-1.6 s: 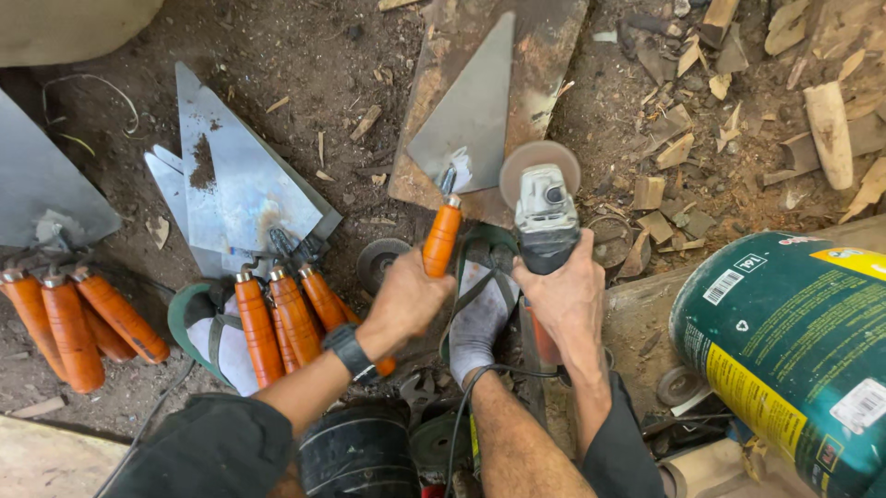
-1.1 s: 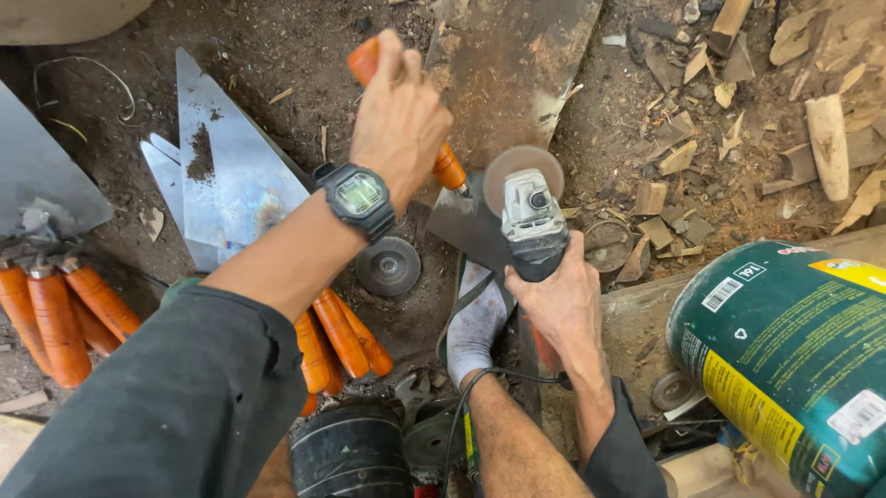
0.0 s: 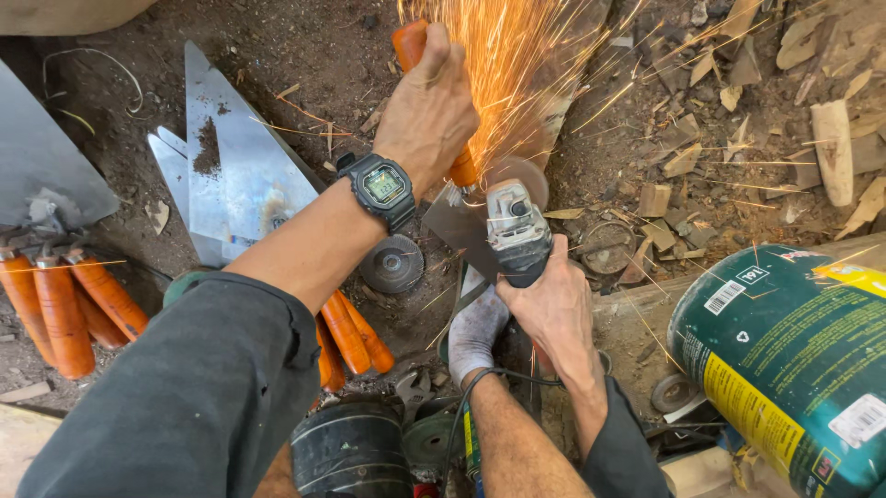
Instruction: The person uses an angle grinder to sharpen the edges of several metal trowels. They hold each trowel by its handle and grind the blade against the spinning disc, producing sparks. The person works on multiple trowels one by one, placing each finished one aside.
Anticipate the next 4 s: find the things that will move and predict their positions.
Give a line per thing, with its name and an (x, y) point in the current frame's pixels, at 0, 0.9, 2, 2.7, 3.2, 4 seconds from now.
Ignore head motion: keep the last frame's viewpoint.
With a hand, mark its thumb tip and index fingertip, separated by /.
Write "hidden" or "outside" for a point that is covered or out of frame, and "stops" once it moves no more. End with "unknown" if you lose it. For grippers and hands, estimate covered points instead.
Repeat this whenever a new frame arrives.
angle grinder: (519, 238) (515, 220) (526, 212) (523, 225) (525, 230) (527, 234)
right hand: (502, 279)/(546, 248) (498, 259)/(543, 223) (505, 252)/(552, 225) (506, 259)/(550, 230) (507, 266)/(552, 238) (509, 271)/(553, 245)

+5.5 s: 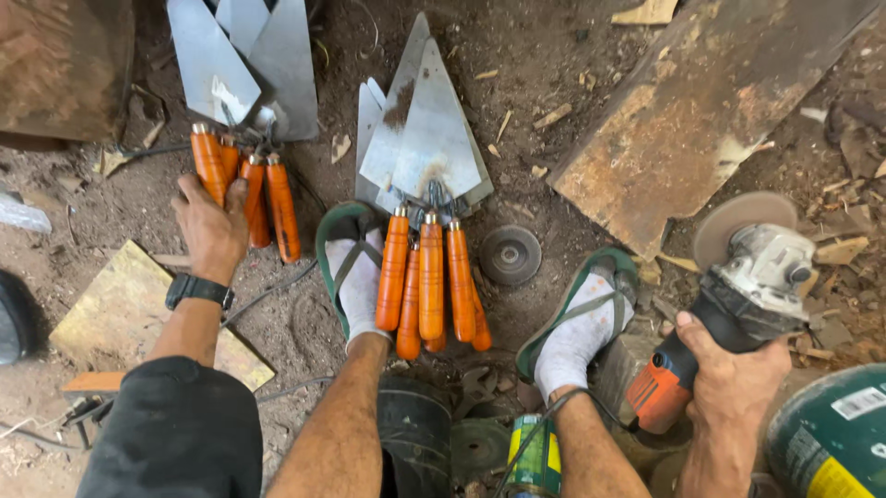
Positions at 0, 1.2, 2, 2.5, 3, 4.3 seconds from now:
angle grinder: (734, 307) (742, 309) (627, 281) (620, 279) (621, 281) (644, 249)
orange-handled steel trowel: (433, 180) (572, 162) (591, 198) (596, 197) (595, 196) (602, 201)
left hand: (244, 179)/(186, 170) (524, 258)/(505, 229) (562, 314)/(557, 304) (570, 312)/(570, 303) stops
right hand: (685, 320)/(725, 298) (688, 317)/(720, 306) (603, 309)/(653, 300) (595, 306)/(650, 296) (596, 308)/(649, 297) (612, 283)/(676, 265)

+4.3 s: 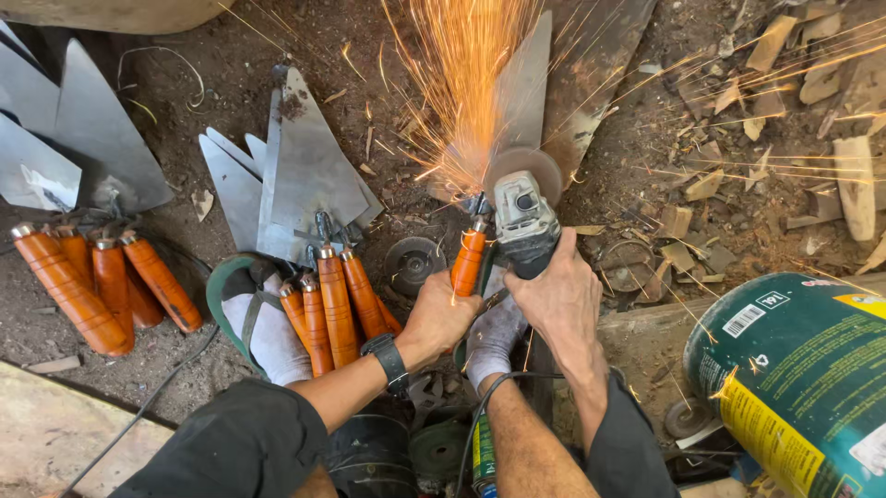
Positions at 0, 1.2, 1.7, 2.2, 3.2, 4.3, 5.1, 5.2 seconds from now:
angle grinder: (526, 231) (538, 232) (540, 239) (539, 244) (537, 252) (546, 254) (570, 248) (557, 250)
left hand: (478, 303)/(475, 297) (480, 301)/(473, 299) (483, 303)/(478, 299) (483, 302)/(476, 296) (482, 304)/(477, 298) (484, 305)/(478, 299) (451, 118)/(444, 108) (465, 107)/(458, 93)
right hand: (507, 270)/(557, 240) (515, 270)/(560, 244) (514, 275)/(559, 251) (518, 279)/(561, 256) (518, 291)/(559, 265) (521, 293)/(566, 267) (543, 285)/(588, 264) (535, 287)/(581, 263)

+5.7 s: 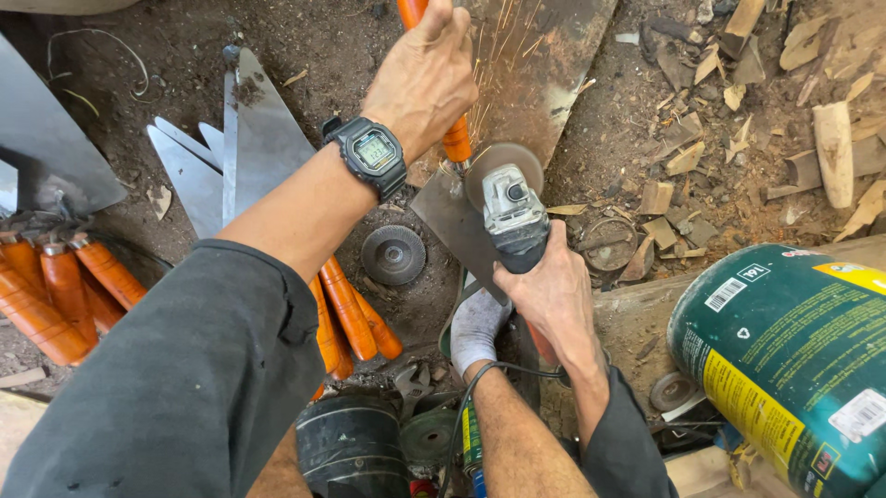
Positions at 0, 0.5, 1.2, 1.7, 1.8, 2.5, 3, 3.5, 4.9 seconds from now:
angle grinder: (516, 225) (513, 223) (513, 206) (511, 200) (511, 198) (512, 198) (512, 200) (516, 204) (521, 213)
right hand: (500, 265)/(544, 233) (498, 267)/(543, 233) (498, 250)/(548, 211) (500, 247)/(546, 206) (500, 243)/(544, 202) (499, 240)/(542, 208) (497, 239)/(543, 209) (500, 241)/(546, 211) (502, 249)/(549, 220)

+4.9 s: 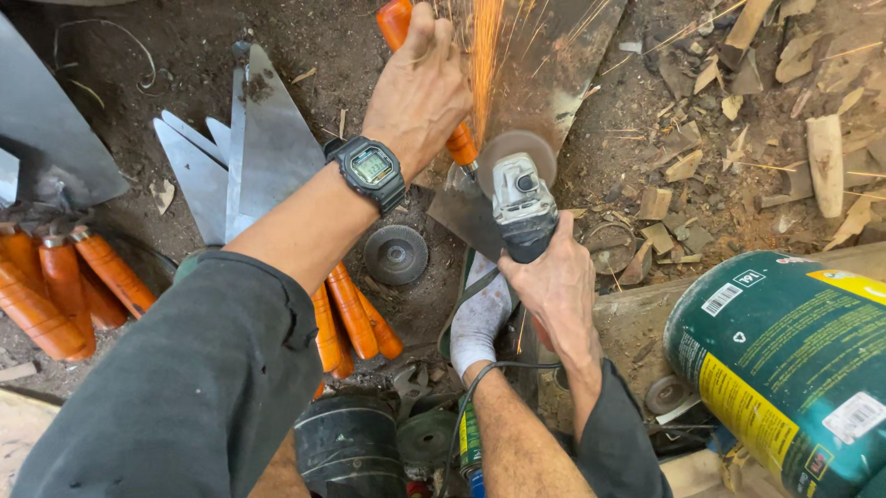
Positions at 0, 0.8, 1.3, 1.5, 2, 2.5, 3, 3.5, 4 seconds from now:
angle grinder: (525, 214) (528, 220) (529, 216) (524, 214) (620, 209) (595, 217) (588, 215) (566, 225) (559, 236)
orange-handled steel trowel: (471, 178) (470, 180) (470, 179) (472, 179) (400, 175) (57, 208) (46, 231) (32, 187) (32, 187)
orange-handled steel trowel: (281, 155) (281, 155) (281, 155) (281, 155) (281, 155) (281, 155) (281, 155) (281, 155) (310, 199)
left hand: (432, 87)/(428, 67) (428, 88)/(425, 70) (426, 89)/(426, 72) (426, 87)/(422, 71) (333, 168)/(341, 158) (68, 294)/(5, 278) (72, 304)/(17, 293) (273, 264)/(235, 241) (321, 266)/(288, 230)
right hand: (505, 251)/(552, 222) (507, 257)/(555, 230) (507, 253)/(556, 227) (505, 250)/(552, 223) (575, 226)/(606, 207) (564, 233)/(582, 223) (555, 239)/(574, 219) (531, 256)/(554, 232) (523, 266)/(548, 236)

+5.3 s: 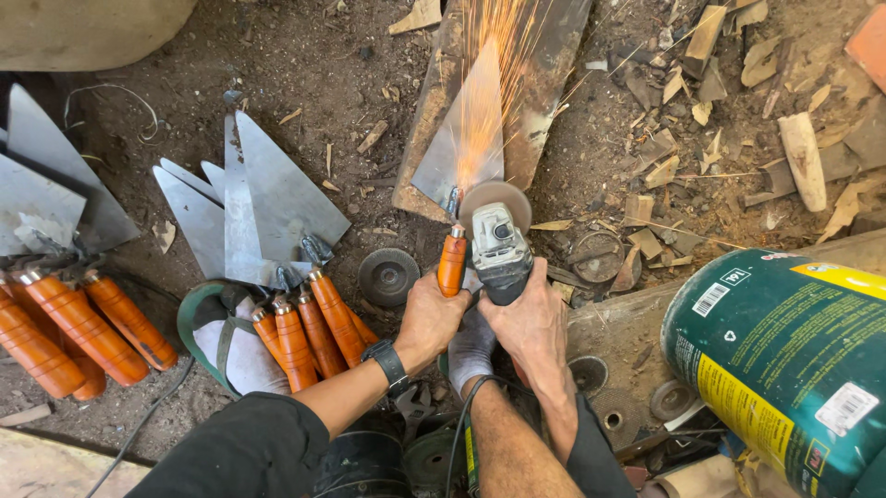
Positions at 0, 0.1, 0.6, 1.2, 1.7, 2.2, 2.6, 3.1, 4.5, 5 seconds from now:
angle grinder: (501, 257) (500, 257) (499, 261) (506, 241) (507, 228) (514, 213) (514, 219) (515, 228) (520, 240) (512, 254)
left hand: (465, 294)/(461, 284) (465, 294)/(462, 284) (465, 294)/(464, 282) (460, 293)/(455, 290) (454, 294)/(446, 290) (444, 294)/(439, 287) (449, 292)/(442, 286) (456, 294)/(445, 287) (463, 295)/(456, 290) (465, 295)/(458, 290)
right hand: (484, 295)/(526, 271) (483, 292)/(524, 268) (484, 297)/(527, 268) (490, 277)/(530, 249) (495, 267)/(540, 234) (500, 254)/(542, 222) (498, 259)/(541, 230) (500, 265)/(544, 233) (499, 277)/(541, 253) (498, 287)/(537, 262)

